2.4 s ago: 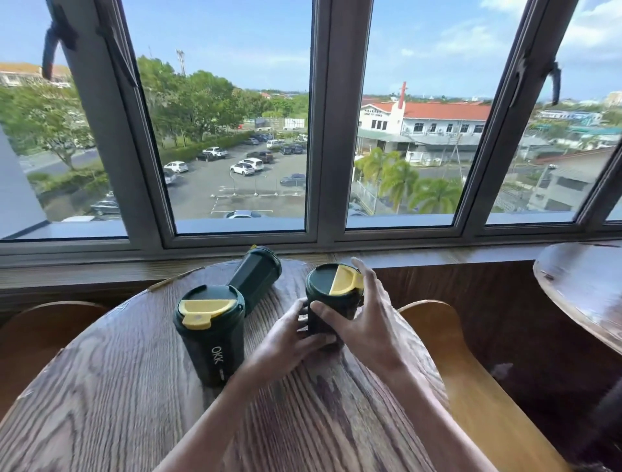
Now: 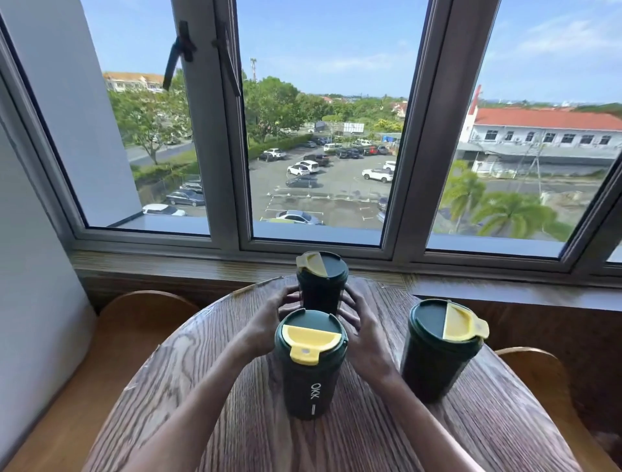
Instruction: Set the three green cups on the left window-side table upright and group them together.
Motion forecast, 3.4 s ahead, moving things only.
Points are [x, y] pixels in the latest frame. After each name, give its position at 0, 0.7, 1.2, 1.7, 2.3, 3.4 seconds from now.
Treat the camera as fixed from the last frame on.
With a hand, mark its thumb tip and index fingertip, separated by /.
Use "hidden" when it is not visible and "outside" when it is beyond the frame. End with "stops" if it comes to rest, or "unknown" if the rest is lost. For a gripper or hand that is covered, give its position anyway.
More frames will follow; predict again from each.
green cup with yellow lid flap: [439, 350] [439, 350] [439, 350] [420, 331] [383, 309] [385, 308]
green cup with yellow lid flap: [322, 282] [319, 297] [319, 297] [314, 305] [321, 309] [318, 310]
green cup with yellow lid flap: [311, 364] [337, 370] [358, 372] [358, 372] [358, 372] [355, 366]
left hand: [300, 309]/[309, 286] [328, 414]/[321, 359] [306, 333]/[285, 295] [324, 325]/[301, 292] [325, 340]/[309, 305] [349, 406]/[337, 362]
right hand: [331, 323]/[340, 282] [337, 409]/[356, 356] [440, 402]/[459, 375] [400, 363]/[425, 324] [380, 360]/[382, 313] [364, 402]/[372, 367]

